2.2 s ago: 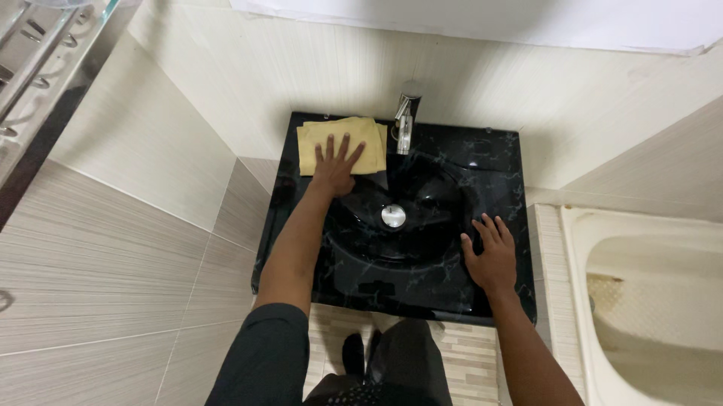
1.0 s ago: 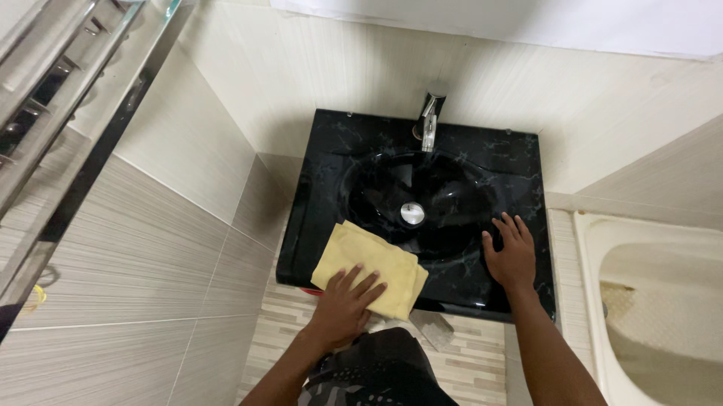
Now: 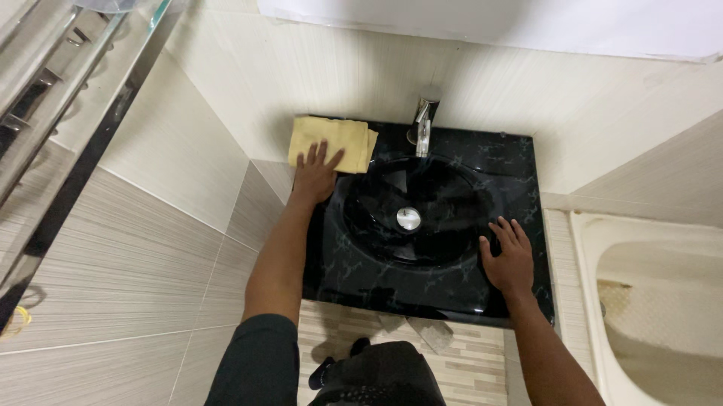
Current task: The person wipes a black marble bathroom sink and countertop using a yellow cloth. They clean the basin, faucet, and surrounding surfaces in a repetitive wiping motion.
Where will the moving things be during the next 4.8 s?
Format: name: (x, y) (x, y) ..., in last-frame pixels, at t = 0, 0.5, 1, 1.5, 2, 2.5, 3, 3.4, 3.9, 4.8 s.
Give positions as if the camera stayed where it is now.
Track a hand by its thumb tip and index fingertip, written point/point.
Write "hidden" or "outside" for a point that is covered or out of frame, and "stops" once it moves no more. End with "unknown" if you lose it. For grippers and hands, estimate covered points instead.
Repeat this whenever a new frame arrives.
yellow cloth: (332, 144) (326, 187) (322, 242) (327, 279) (339, 114) (351, 155) (344, 206) (350, 249) (355, 278) (375, 164)
left hand: (334, 173)/(342, 149) (322, 221)/(332, 197) (318, 282)/(325, 253) (317, 301)/(325, 283) (326, 127)/(329, 110) (353, 189)/(362, 167) (349, 243)/(357, 227) (355, 289)/(365, 265) (348, 321)/(361, 296) (375, 185)/(386, 168)

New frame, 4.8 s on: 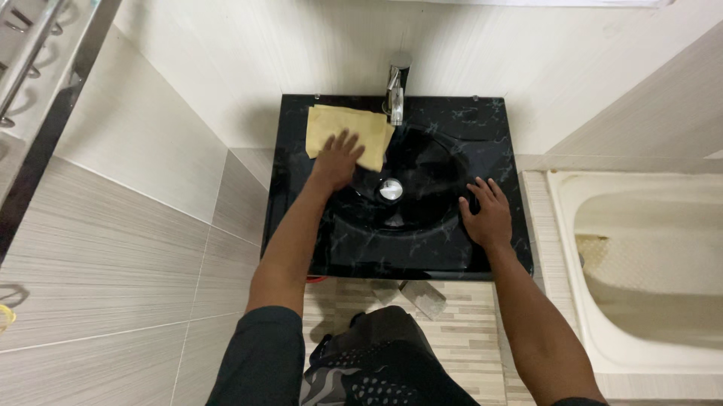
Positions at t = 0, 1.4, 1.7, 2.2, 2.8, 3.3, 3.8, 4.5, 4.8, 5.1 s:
yellow cloth: (349, 135) (409, 203) (450, 82) (439, 129) (438, 202) (407, 224) (345, 114) (400, 118) (397, 119) (399, 126)
left hand: (351, 157)/(360, 139) (403, 194)/(407, 185) (441, 128)/(451, 105) (431, 161)/(447, 139) (427, 229)/(441, 214) (377, 219)/(386, 212) (343, 111)/(350, 112) (407, 106)/(399, 106) (403, 104)/(397, 110) (386, 103)/(398, 109)
right hand: (462, 198)/(470, 184) (461, 200)/(469, 186) (463, 202)/(471, 188) (465, 203)/(472, 188) (480, 202)/(480, 183) (478, 201)/(481, 183) (474, 200)/(482, 181) (471, 202)/(479, 184) stops

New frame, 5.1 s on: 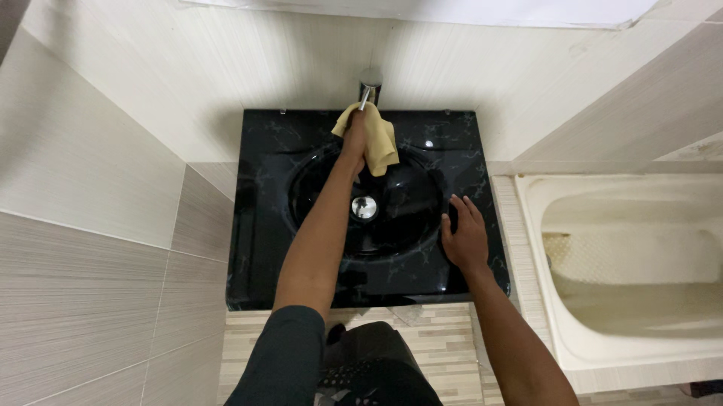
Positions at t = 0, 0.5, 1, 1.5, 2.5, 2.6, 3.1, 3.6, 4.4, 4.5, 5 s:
yellow cloth: (373, 135) (374, 136) (371, 135) (363, 53) (344, 92) (347, 87) (325, 101) (350, 111) (366, 125) (366, 127) (371, 139)
left hand: (358, 112)/(371, 117) (352, 116)/(370, 118) (354, 112)/(366, 115) (377, 64)/(353, 59) (345, 91)/(354, 90) (356, 92)/(363, 91) (319, 107)/(329, 109) (356, 101)/(357, 105) (356, 110)/(370, 112) (353, 112)/(367, 113) (357, 118)/(376, 120)

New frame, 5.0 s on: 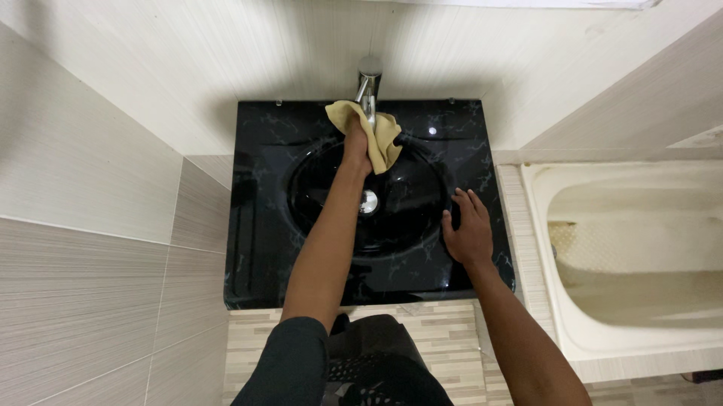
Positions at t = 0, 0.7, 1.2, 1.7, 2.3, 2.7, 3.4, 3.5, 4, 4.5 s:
yellow cloth: (371, 132) (370, 192) (383, 203) (392, 213) (486, 124) (450, 125) (528, 78) (531, 59) (444, 120) (547, 57)
left hand: (355, 110)/(375, 112) (346, 162)/(374, 171) (360, 184)/(372, 187) (370, 190)/(384, 193) (315, 182)/(294, 156) stops
right hand: (446, 211)/(454, 196) (446, 210)/(455, 194) (441, 211)/(452, 198) (431, 192)/(404, 196) (494, 131)/(488, 121) (437, 155)/(436, 123) (527, 95)/(520, 88) (524, 94)/(525, 77) (441, 144)/(436, 119) (545, 81)/(539, 72)

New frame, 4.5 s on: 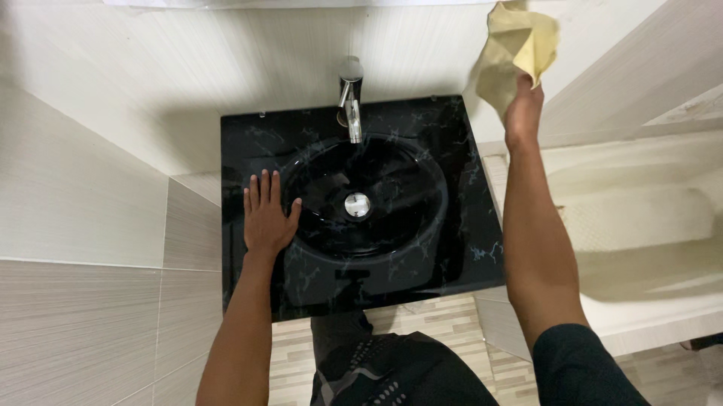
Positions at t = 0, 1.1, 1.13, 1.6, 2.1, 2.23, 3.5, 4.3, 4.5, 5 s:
yellow cloth: (517, 54) (526, 50) (514, 51) (443, 130) (455, 186) (457, 200) (435, 123) (434, 125) (436, 124) (451, 174)
right hand: (517, 77)/(510, 68) (527, 84)/(523, 73) (513, 92)/(516, 75) (447, 161)/(437, 132) (460, 222)/(443, 192) (463, 236)/(444, 205) (462, 134)/(472, 133) (403, 163)/(406, 124) (412, 156)/(407, 127) (442, 222)/(425, 193)

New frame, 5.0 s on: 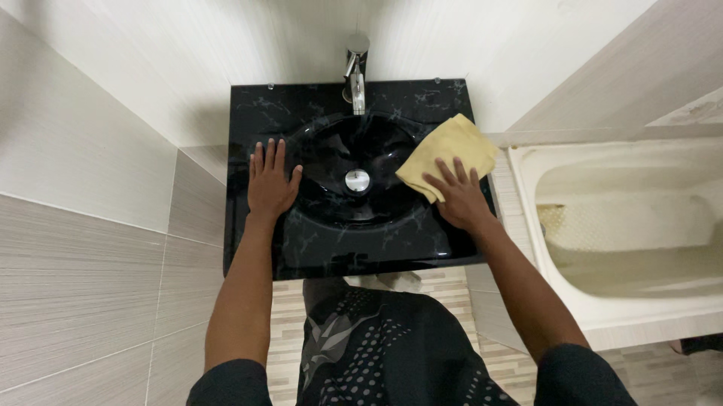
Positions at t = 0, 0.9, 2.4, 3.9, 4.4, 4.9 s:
yellow cloth: (450, 157) (511, 181) (505, 176) (455, 235) (523, 156) (417, 228)
left hand: (299, 168)/(279, 141) (300, 166)/(281, 139) (299, 165)/(279, 139) (318, 210)/(311, 193) (313, 232)/(304, 215) (311, 251)/(300, 232)
right hand: (439, 203)/(424, 174) (552, 183)/(537, 168) (544, 178)/(528, 160) (427, 263)/(427, 228) (527, 180)/(529, 156) (384, 263)/(382, 227)

